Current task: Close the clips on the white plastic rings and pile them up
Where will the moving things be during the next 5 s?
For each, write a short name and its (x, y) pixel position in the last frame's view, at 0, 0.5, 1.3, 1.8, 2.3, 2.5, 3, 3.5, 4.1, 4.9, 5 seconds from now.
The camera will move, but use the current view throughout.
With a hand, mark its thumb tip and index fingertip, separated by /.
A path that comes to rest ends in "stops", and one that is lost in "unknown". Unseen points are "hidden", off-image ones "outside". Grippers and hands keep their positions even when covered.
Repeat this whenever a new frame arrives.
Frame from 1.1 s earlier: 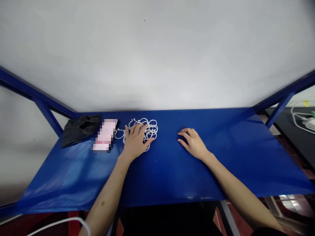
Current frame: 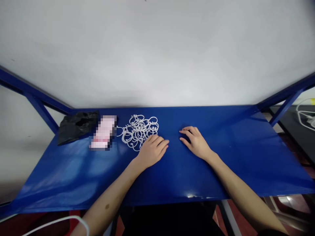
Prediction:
white plastic clip ring: hidden hidden hidden (159, 135) (173, 143) (171, 147) (172, 148) (198, 130) stops
white plastic clip ring: hidden hidden hidden hidden hidden hidden hidden hidden (173, 143) (174, 145) (184, 137)
left hand: (166, 145)/(168, 142) (153, 135)/(153, 135) (155, 136)/(157, 132) (160, 140)/(163, 138) (169, 146)/(168, 143) (168, 144)/(168, 145) (168, 145)/(169, 145) (155, 137)/(155, 138) (170, 146)/(169, 144) (166, 144)/(166, 140) (158, 137)/(159, 131)
right hand: (182, 138)/(178, 132) (182, 138)/(178, 132) (182, 138)/(178, 132) (180, 140)/(177, 134) (177, 145)/(175, 140) (176, 149)/(173, 146) (177, 148)/(173, 147) (196, 128)/(196, 120) (177, 145)/(175, 139) (178, 144)/(174, 143) (185, 135)/(182, 133)

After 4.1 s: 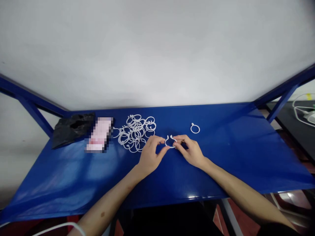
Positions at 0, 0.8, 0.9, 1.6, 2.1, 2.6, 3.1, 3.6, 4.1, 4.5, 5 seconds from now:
white plastic clip ring: (170, 142) (172, 145) (182, 136) (191, 127) stops
white plastic clip ring: hidden hidden hidden hidden (170, 142) (170, 147) (175, 140) (193, 129) (190, 133) stops
white plastic clip ring: hidden hidden hidden hidden hidden hidden hidden (149, 131) (168, 153) (167, 153) (170, 149)
left hand: (168, 146)/(166, 143) (164, 143)/(163, 140) (156, 137)/(156, 131) (151, 132)/(153, 131) (169, 150)/(173, 150) (166, 146)/(168, 148) (162, 141)/(163, 136) (153, 136)/(156, 135) (165, 149)/(169, 153) (165, 148)/(165, 146) (168, 146)/(167, 143)
right hand: (175, 144)/(173, 138) (176, 143)/(172, 142) (183, 134)/(180, 132) (181, 136)/(179, 131) (175, 143)/(172, 139) (175, 148)/(171, 149) (179, 141)/(175, 139) (195, 124)/(196, 118) (175, 143)/(172, 143) (172, 148)/(171, 147) (173, 149)/(171, 146)

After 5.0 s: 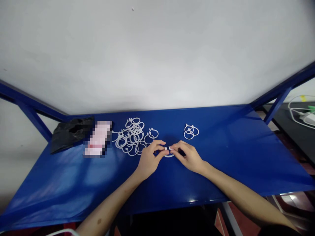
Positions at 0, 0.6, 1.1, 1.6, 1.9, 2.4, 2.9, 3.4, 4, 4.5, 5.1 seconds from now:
white plastic clip ring: (169, 152) (169, 155) (189, 129) (188, 131) (188, 131) (188, 131) (188, 131) hidden hidden hidden hidden
white plastic clip ring: (154, 134) (154, 134) (153, 135) (164, 141) (170, 145) (168, 152) (170, 152) (192, 130) (181, 132) stops
white plastic clip ring: (149, 139) (149, 139) (149, 139) (149, 139) (149, 139) (149, 139) (149, 139) (154, 142) (167, 150) (169, 153) (168, 155)
left hand: (167, 149)/(166, 146) (167, 152)/(170, 153) (154, 141)/(154, 138) (163, 148)/(165, 147) (168, 154)/(171, 152) (164, 148)/(167, 150) (165, 150)/(167, 151) (156, 147)/(156, 146) (170, 154)/(170, 155) (166, 148)/(165, 150) (164, 149)/(165, 153)
right hand: (172, 152)/(170, 150) (173, 156)/(169, 157) (192, 127)/(190, 125) (177, 143)/(175, 137) (175, 146)/(173, 141) (173, 153)/(168, 149) (174, 153)/(169, 151) (191, 128)/(191, 128) (173, 149)/(172, 144) (173, 150)/(171, 149) (173, 154)/(170, 155)

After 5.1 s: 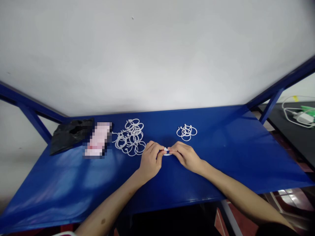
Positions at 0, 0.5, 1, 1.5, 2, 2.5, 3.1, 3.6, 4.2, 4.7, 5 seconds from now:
white plastic clip ring: (167, 151) (168, 151) (191, 130) hidden hidden hidden hidden hidden hidden hidden hidden
white plastic clip ring: hidden hidden hidden (159, 144) (166, 146) (163, 153) (193, 127) (189, 127) (185, 131) (185, 131) hidden
white plastic clip ring: hidden hidden hidden hidden (153, 147) (153, 147) (153, 147) (159, 145) (167, 148) (166, 150) (179, 136)
left hand: (163, 149)/(164, 153) (165, 150)/(164, 151) (151, 147)/(153, 144) (163, 150)/(165, 149) (162, 147)/(161, 145) (161, 148)/(164, 152) (153, 143)/(154, 141) (156, 140)/(156, 139) (163, 145)/(162, 143) (163, 145)/(164, 148) (154, 138)/(152, 132)
right hand: (172, 153)/(169, 155) (172, 151)/(168, 151) (189, 127)/(188, 126) (172, 144)/(169, 141) (169, 145)/(167, 141) (168, 154)/(164, 155) (191, 124)/(190, 123) (191, 121)/(190, 123) (168, 147)/(166, 142) (168, 149)/(165, 150) (180, 133)/(176, 131)

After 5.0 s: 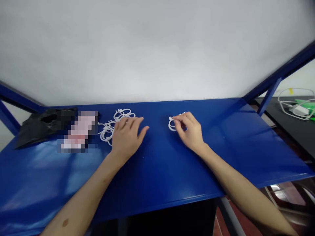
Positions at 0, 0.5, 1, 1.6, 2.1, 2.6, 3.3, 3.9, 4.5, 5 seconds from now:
white plastic clip ring: (175, 125) (184, 120) hidden hidden hidden hidden hidden hidden hidden hidden
white plastic clip ring: hidden hidden (154, 136) (160, 142) (161, 142) (162, 140) (164, 138) (158, 140) (158, 143) (168, 131)
white plastic clip ring: hidden hidden (150, 136) (154, 138) (160, 140) (158, 139) (154, 130) stops
left hand: (147, 129)/(145, 123) (135, 127)/(137, 125) (158, 141)/(155, 146) (157, 139)/(157, 132) (153, 138)/(156, 134) (159, 142)/(154, 141) (153, 137)/(150, 140) (155, 136)/(155, 139) (154, 139)/(154, 145) (156, 141)/(154, 135)
right hand: (176, 122)/(172, 120) (182, 114)/(180, 115) (162, 137)/(160, 134) (162, 138)/(159, 137) (165, 135)/(159, 135) (166, 135)/(160, 135) (166, 135)/(160, 135) (162, 141)/(157, 139) (163, 145)/(157, 146) (169, 127)/(166, 126)

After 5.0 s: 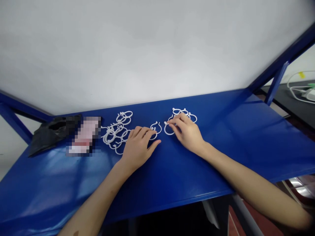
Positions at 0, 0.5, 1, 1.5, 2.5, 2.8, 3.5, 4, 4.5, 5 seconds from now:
white plastic clip ring: (170, 128) (181, 119) hidden hidden hidden hidden hidden hidden hidden hidden
white plastic clip ring: (156, 128) (156, 128) (153, 131) (156, 136) (167, 134) (166, 134) (162, 141) (168, 133) (189, 115) hidden
white plastic clip ring: (151, 134) (149, 134) (151, 133) (152, 132) (154, 132) (151, 132) (150, 132) (150, 132) (151, 130) (163, 133)
left hand: (159, 140)/(157, 134) (153, 137)/(153, 138) (159, 139)/(158, 141) (165, 142)/(160, 145) (153, 135)/(148, 136) (160, 139)/(156, 136) (156, 137)/(157, 140) (158, 138)/(158, 134) (152, 134)/(153, 134) (155, 138)/(162, 138)
right hand: (171, 125)/(167, 124) (178, 115)/(176, 113) (163, 138)/(161, 134) (162, 138)/(162, 135) (170, 128)/(167, 128) (170, 128)/(166, 128) (164, 139)/(165, 143) (169, 128)/(166, 129) (185, 111)/(184, 109) (167, 133)/(161, 125)

